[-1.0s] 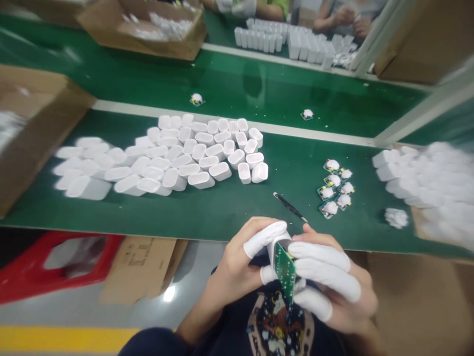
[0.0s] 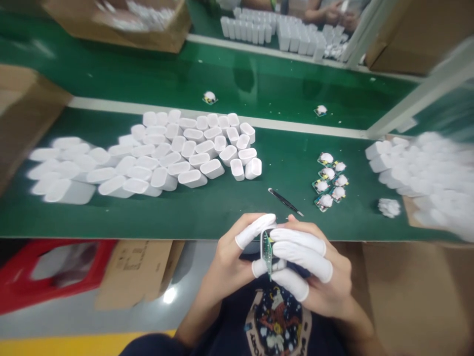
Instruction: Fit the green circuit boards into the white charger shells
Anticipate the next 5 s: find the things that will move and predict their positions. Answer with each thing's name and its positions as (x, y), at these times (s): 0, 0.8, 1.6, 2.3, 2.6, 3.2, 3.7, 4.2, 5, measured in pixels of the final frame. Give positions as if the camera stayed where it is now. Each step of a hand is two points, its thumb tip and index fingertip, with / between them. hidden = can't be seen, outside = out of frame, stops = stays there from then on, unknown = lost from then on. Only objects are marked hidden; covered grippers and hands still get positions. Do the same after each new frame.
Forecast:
white charger shell: (267, 246) (269, 251) (280, 255) (287, 251) (284, 251) (288, 248) (291, 247) (289, 249) (293, 253)
green circuit board: (268, 253) (272, 260) (280, 255) (287, 248) (284, 250) (289, 246) (290, 246) (289, 248) (292, 253)
left hand: (279, 256)/(277, 219) (283, 262)/(277, 223) (280, 253)/(288, 230) (287, 258)/(291, 233) (294, 265)/(294, 227) (295, 259)/(298, 225) (295, 256)/(297, 227) (294, 257)/(297, 226) (298, 262)/(302, 230)
right hand: (274, 266)/(266, 251) (277, 273)/(272, 255) (271, 269)/(277, 222) (282, 253)/(285, 224) (293, 257)/(289, 227) (276, 258)/(277, 220) (288, 249)/(279, 219) (289, 251)/(282, 223) (291, 256)/(284, 225)

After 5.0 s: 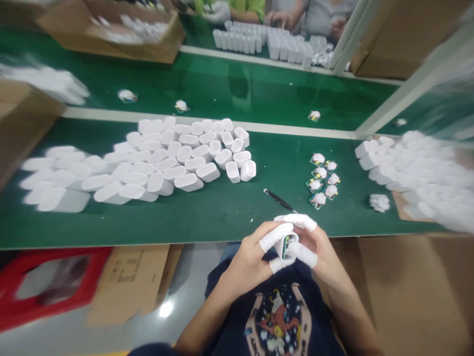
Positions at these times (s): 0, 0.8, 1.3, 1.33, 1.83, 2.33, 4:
white charger shell: (288, 247) (287, 241) (258, 233) (258, 228) (274, 226) (279, 230) (280, 238)
green circuit board: (287, 247) (286, 240) (259, 231) (259, 227) (276, 228) (281, 233) (281, 241)
black tweezers: (280, 201) (280, 201) (280, 200) (278, 200) (340, 207) (325, 261) hidden
left hand: (294, 257)/(296, 224) (290, 249)/(293, 221) (280, 236)/(264, 227) (277, 233)/(263, 224) (285, 234)/(282, 217) (289, 238)/(287, 216) (288, 247)/(294, 238)
right hand: (286, 249)/(279, 221) (274, 252)/(271, 217) (283, 210)/(280, 200) (282, 208)/(277, 200) (329, 205)/(327, 199) (339, 289)/(332, 278) unknown

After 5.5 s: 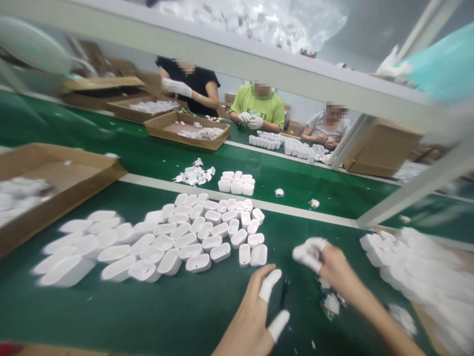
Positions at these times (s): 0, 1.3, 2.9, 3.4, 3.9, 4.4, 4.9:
white charger shell: (305, 256) (409, 233) stops
bunch of white charger shells: (237, 183) (266, 187) (250, 210) (248, 216) (237, 209) stops
white charger shell: hidden hidden hidden hidden hidden (265, 347) outside
green circuit board: (330, 306) (330, 306) (330, 306) (330, 306) (330, 306) (330, 306) (328, 322)
left hand: (272, 305)/(277, 270) (260, 192)/(260, 186) unknown
right hand: (303, 253)/(307, 253) (266, 187)/(268, 186) (250, 201)/(252, 203) (259, 218)/(260, 212) (263, 207)/(267, 205) (304, 336)/(300, 324) (327, 328)/(330, 306)

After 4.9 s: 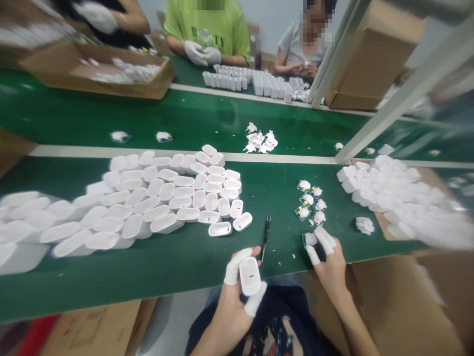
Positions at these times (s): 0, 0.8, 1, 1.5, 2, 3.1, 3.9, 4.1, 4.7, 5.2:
white charger shell: (250, 276) (277, 280) (272, 288) (270, 304) (266, 304) (265, 317) (274, 309) (275, 306) (275, 316) (271, 302)
green circuit board: (310, 239) (294, 285) (290, 297) (278, 315) (271, 311) (263, 324) (276, 307) (276, 302) (275, 312) (272, 298)
left hand: (257, 276)/(250, 252) (286, 293)/(285, 255) (285, 302)/(282, 260) (284, 318)/(283, 273) (279, 315)/(279, 270) (276, 327)/(279, 281) (272, 308)/(280, 282) (273, 309)/(279, 281) (286, 330)/(285, 282) (271, 301)/(278, 275)
right hand: (308, 243)/(311, 228) (298, 301)/(300, 263) (289, 316)/(293, 280) (279, 338)/(282, 309) (270, 332)/(273, 310) (266, 350)/(261, 322) (265, 335)/(267, 272) (257, 327)/(261, 274) (278, 328)/(264, 278) (266, 313)/(256, 269)

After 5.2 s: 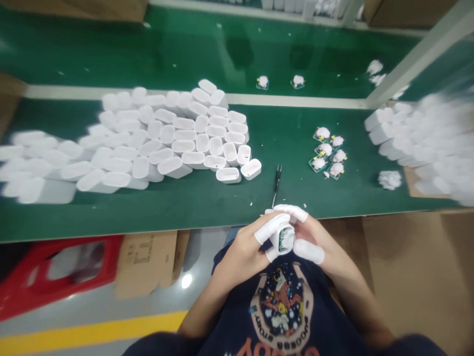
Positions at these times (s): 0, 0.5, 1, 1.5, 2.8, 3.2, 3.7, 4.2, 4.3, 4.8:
white charger shell: (284, 238) (284, 236) (288, 239) (286, 235) (304, 272) (303, 284) (290, 234) (281, 195) (285, 194) (275, 213)
green circuit board: (284, 238) (284, 236) (286, 239) (286, 235) (304, 272) (302, 284) (290, 234) (281, 196) (285, 194) (275, 213)
green circuit board: (262, 82) (262, 82) (262, 82) (262, 82) (262, 82) (262, 82) (362, 87) (320, 124) (313, 130) (301, 129)
left hand: (283, 239)/(292, 215) (291, 244)/(294, 216) (292, 245)/(297, 214) (289, 242)/(297, 210) (297, 266)/(313, 252) (295, 279)/(307, 259) unknown
right hand: (279, 245)/(268, 211) (283, 234)/(270, 210) (280, 233)/(272, 213) (280, 257)/(268, 213) (308, 309)/(280, 242) (304, 299)/(284, 249) (346, 80)/(353, 75) (309, 129)/(310, 124) (305, 134)/(304, 132) (283, 199)/(276, 195)

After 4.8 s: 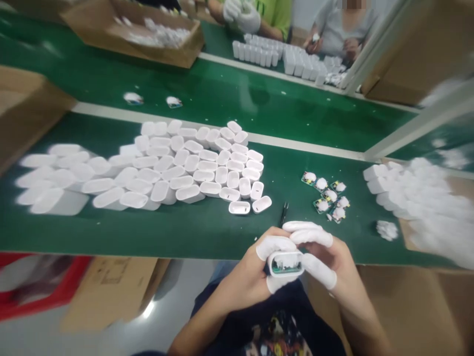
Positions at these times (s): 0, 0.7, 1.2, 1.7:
black tweezers: (284, 215) (284, 215) (330, 223) (336, 253)
white charger shell: (286, 264) (276, 249) (258, 233) (279, 250)
green circuit board: (286, 265) (276, 250) (258, 234) (279, 251)
left hand: (296, 270)/(297, 254) (287, 259)/(277, 243) (274, 240)/(267, 221) (291, 261)/(288, 240)
right hand: (298, 256)/(287, 246) (314, 231)/(298, 222) (314, 222)/(311, 220) (344, 249)/(339, 254)

